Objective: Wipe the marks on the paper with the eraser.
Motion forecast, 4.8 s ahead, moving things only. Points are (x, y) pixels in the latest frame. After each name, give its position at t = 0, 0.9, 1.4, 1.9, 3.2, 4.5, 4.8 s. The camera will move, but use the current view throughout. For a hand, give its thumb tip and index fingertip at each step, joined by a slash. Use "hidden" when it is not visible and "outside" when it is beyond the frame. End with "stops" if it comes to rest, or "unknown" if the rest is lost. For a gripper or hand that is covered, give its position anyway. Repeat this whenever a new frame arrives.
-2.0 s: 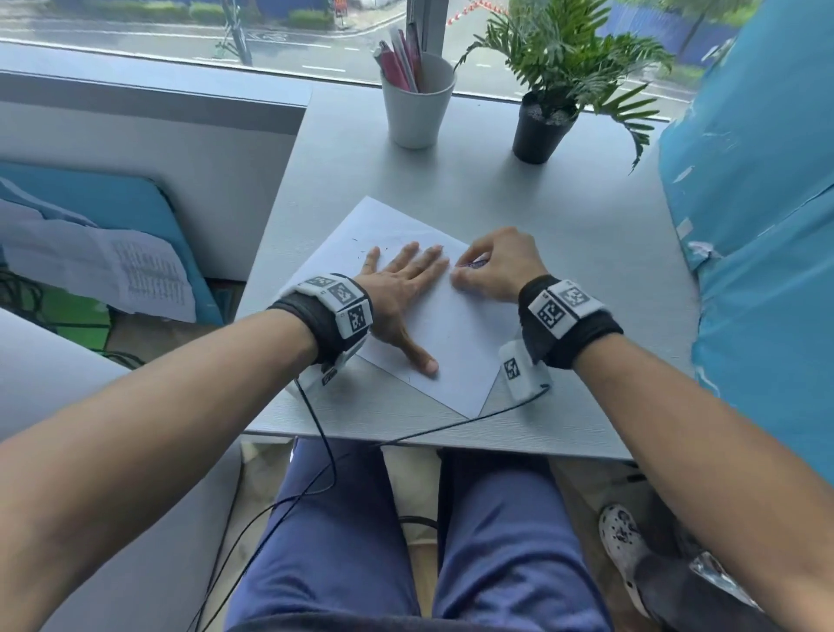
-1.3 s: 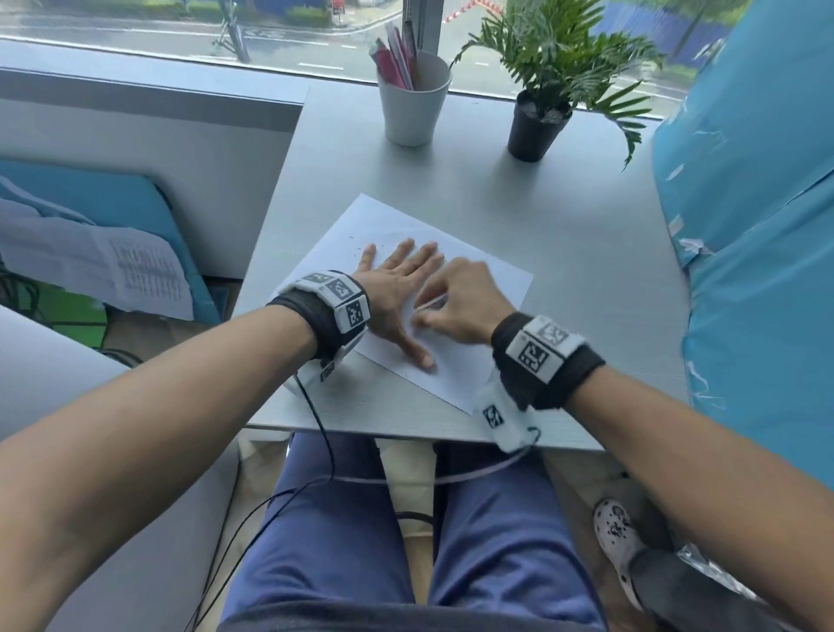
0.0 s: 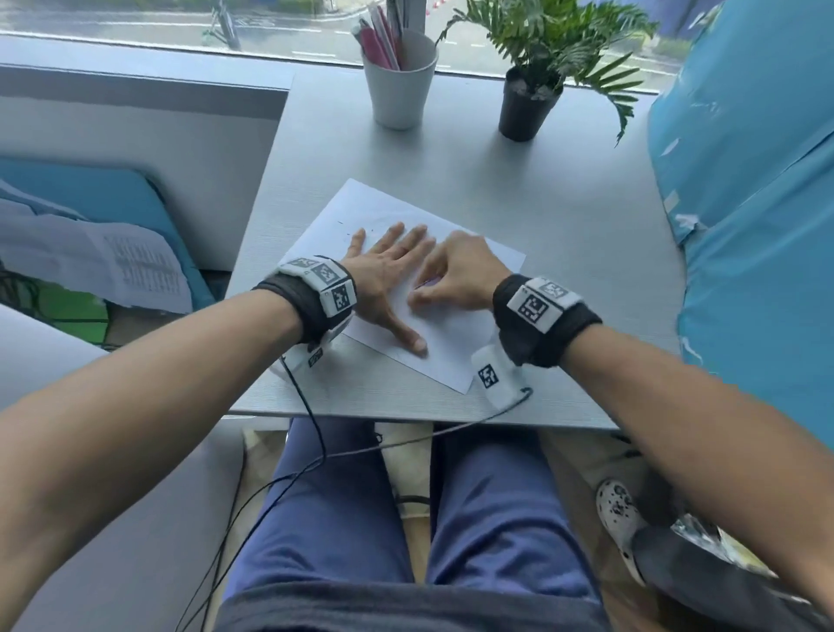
small eraser in a blue sleeve: (425, 288) (438, 292) (499, 259) (499, 258) (500, 260) (529, 273) (528, 275)
left hand: (426, 354)/(431, 236) (418, 354)/(435, 241) (414, 297)/(406, 229) (431, 325)/(439, 246) (431, 319)/(430, 256) (446, 358)/(455, 285) (410, 282)/(379, 222)
right hand: (418, 299)/(422, 292) (424, 310)/(427, 301) (479, 273)/(484, 268) (478, 274)/(483, 266) (477, 274)/(481, 268) (514, 291)/(521, 283) (517, 290)/(522, 282)

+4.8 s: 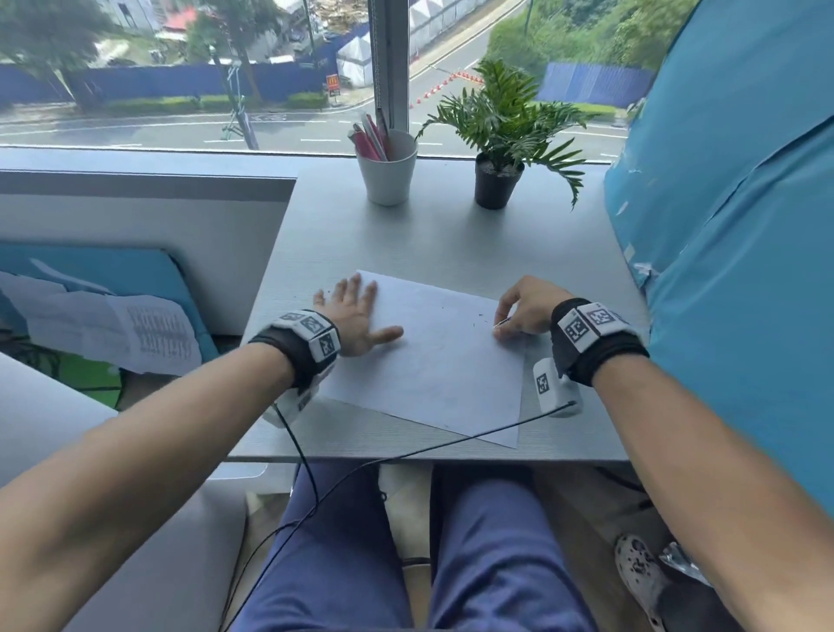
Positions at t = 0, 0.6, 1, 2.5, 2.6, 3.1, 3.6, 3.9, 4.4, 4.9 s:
white sheet of paper: (430, 353) (430, 353) (424, 353) (424, 345) (424, 345) (424, 345) (424, 345) (424, 345) (424, 345) (417, 327)
small eraser in a blue sleeve: (504, 322) (507, 321) (484, 318) (433, 345) (452, 324) (443, 337) (435, 365) (443, 357) (434, 369) (461, 322)
left hand: (401, 333)/(373, 283) (442, 314)/(411, 262) (440, 412)/(440, 315) (462, 409)/(423, 304) (462, 411)/(423, 306) (461, 410)/(426, 307) (464, 410)/(442, 309) (463, 411)/(444, 311) (464, 410)/(442, 309) (431, 390)/(441, 313)
right hand: (496, 336)/(500, 328) (496, 336)/(501, 328) (474, 328)/(476, 326) (429, 347)/(436, 351) (444, 329)/(449, 331) (437, 343)/(445, 343) (431, 372)/(437, 372) (438, 366)/(446, 367) (431, 376)/(437, 378) (453, 328)/(454, 325)

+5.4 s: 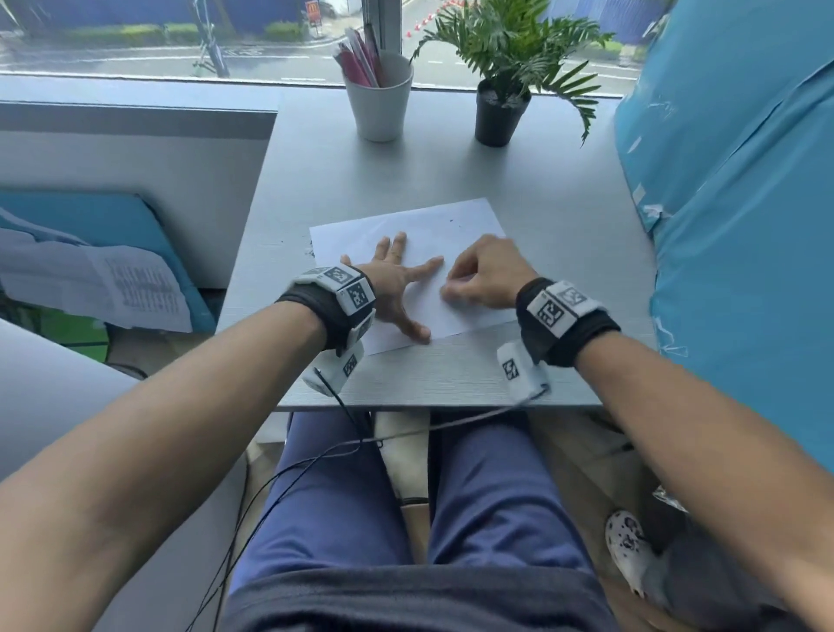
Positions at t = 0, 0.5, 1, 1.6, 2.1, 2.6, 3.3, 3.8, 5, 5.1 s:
small eraser in a blue sleeve: (456, 281) (447, 303) (453, 301) (457, 300) (486, 270) (492, 262) (469, 288) (481, 285) (456, 286) (481, 256)
left hand: (430, 343)/(439, 256) (431, 344)/(438, 256) (427, 344)/(453, 263) (428, 343)/(456, 261) (440, 340)/(434, 242) (444, 343)/(464, 258) (444, 343)/(460, 254) stops
right hand: (446, 292)/(451, 289) (439, 315)/(442, 310) (446, 310)/(450, 304) (449, 310)/(452, 307) (473, 278)/(474, 277) (479, 267)/(481, 264) (464, 296)/(465, 292) (476, 291)/(476, 286) (448, 295)/(448, 290) (469, 262)/(472, 262)

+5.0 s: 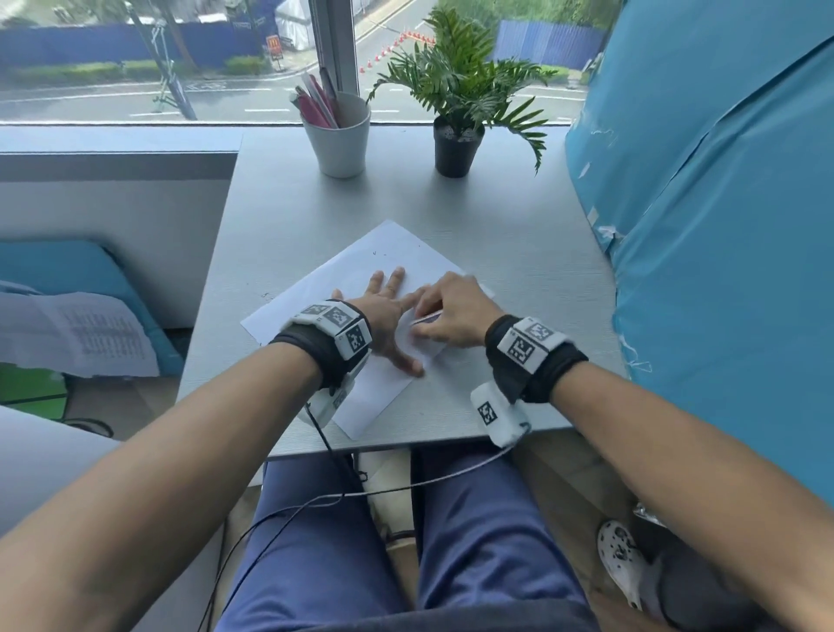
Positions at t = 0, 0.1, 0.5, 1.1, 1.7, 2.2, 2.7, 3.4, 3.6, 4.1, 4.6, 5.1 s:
small eraser in a blue sleeve: (426, 318) (448, 287) (438, 304) (464, 288) (464, 288) (455, 301) (426, 299) (417, 336) (431, 306) (409, 354) (408, 338) (415, 314)
left hand: (420, 378)/(425, 285) (420, 379)/(426, 284) (419, 380)/(424, 284) (434, 402)/(455, 345) (426, 371)/(438, 321) (392, 380)/(395, 293) (389, 390)/(396, 292) (389, 394)/(394, 293) (387, 398)/(396, 293) stops
right hand: (418, 327)/(419, 323) (437, 293)/(440, 293) (427, 311)/(429, 306) (453, 297)/(454, 292) (451, 298)/(453, 293) (446, 309)/(446, 303) (412, 310)/(410, 307) (408, 350)/(405, 345) (419, 319)/(416, 315) (404, 365)/(400, 361) (400, 351)/(396, 345) (404, 328)/(405, 323)

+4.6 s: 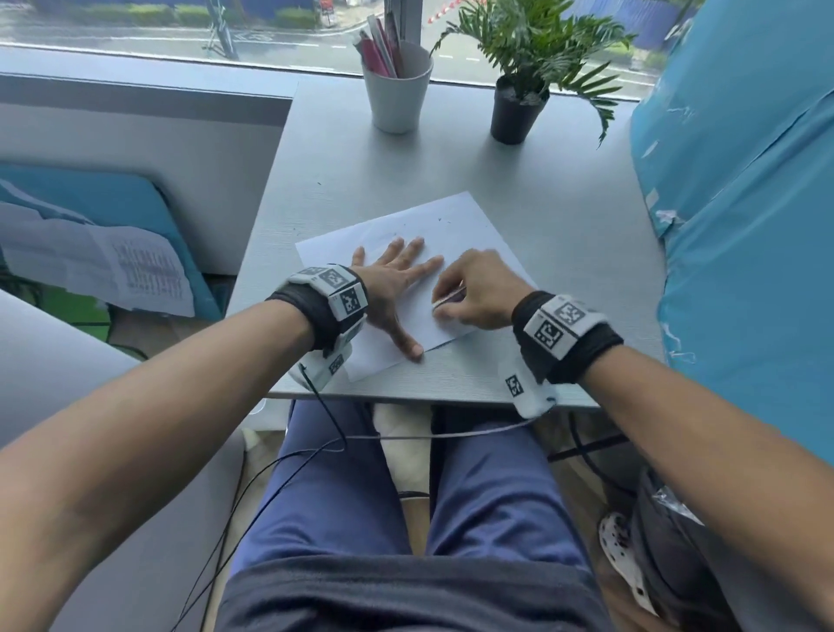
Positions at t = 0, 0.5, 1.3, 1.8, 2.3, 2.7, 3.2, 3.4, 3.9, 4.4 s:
small eraser in a blue sleeve: (448, 298) (458, 276) (455, 286) (427, 324) (447, 286) (429, 314) (437, 292) (479, 258) (504, 262) (503, 262)
left hand: (421, 362)/(438, 256) (423, 361)/(437, 255) (425, 361)/(439, 254) (422, 366)/(438, 253) (425, 366)/(437, 252) (425, 366)/(440, 252) (424, 367)/(442, 251) (425, 366)/(441, 256) (455, 348)/(473, 299) (471, 382)/(493, 323)
right hand: (439, 310)/(435, 304) (445, 289)/(446, 284) (441, 303)/(441, 296) (420, 339)/(418, 332) (436, 297)/(435, 292) (423, 326)/(422, 321) (429, 300)/(427, 297) (460, 271)/(464, 267) (485, 272)/(489, 267) (485, 269)/(487, 266)

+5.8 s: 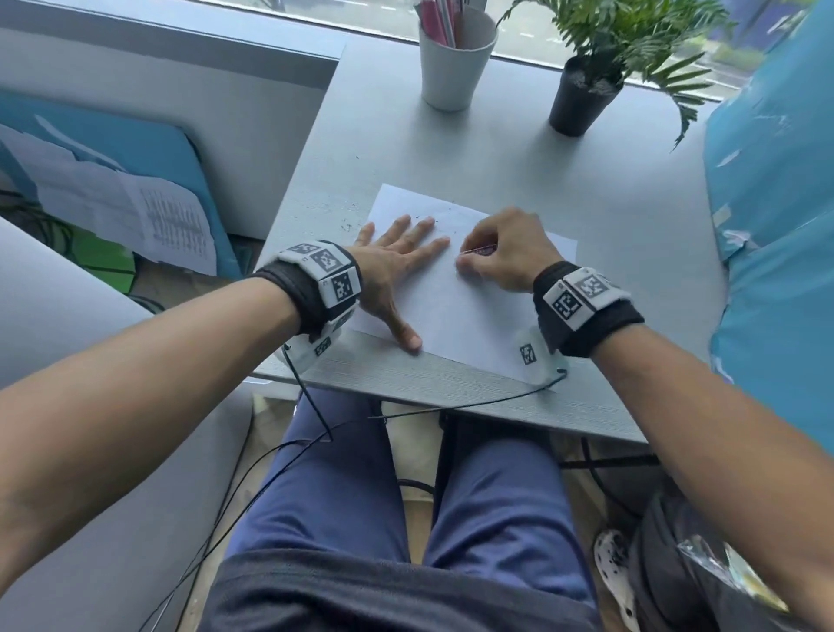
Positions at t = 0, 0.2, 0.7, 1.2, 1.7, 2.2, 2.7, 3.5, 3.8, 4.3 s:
small eraser in a blue sleeve: (476, 250) (452, 294) (487, 246) (455, 296) (468, 262) (449, 288) (466, 257) (428, 305) (503, 257) (510, 255)
left hand: (417, 351)/(444, 234) (415, 355)/(444, 237) (415, 353)/(445, 235) (417, 354)/(447, 238) (422, 355)/(447, 235) (420, 356)/(447, 236) (423, 355)/(446, 235) (425, 361)/(447, 235) (423, 354)/(450, 236) (473, 381)/(508, 330)
right hand: (461, 260)/(462, 257) (442, 305)/(442, 301) (476, 253)/(475, 249) (444, 311)/(445, 306) (458, 272)/(457, 270) (441, 301)/(442, 298) (457, 265)/(459, 265) (423, 320)/(433, 321) (489, 264)/(495, 262) (492, 266)/(498, 266)

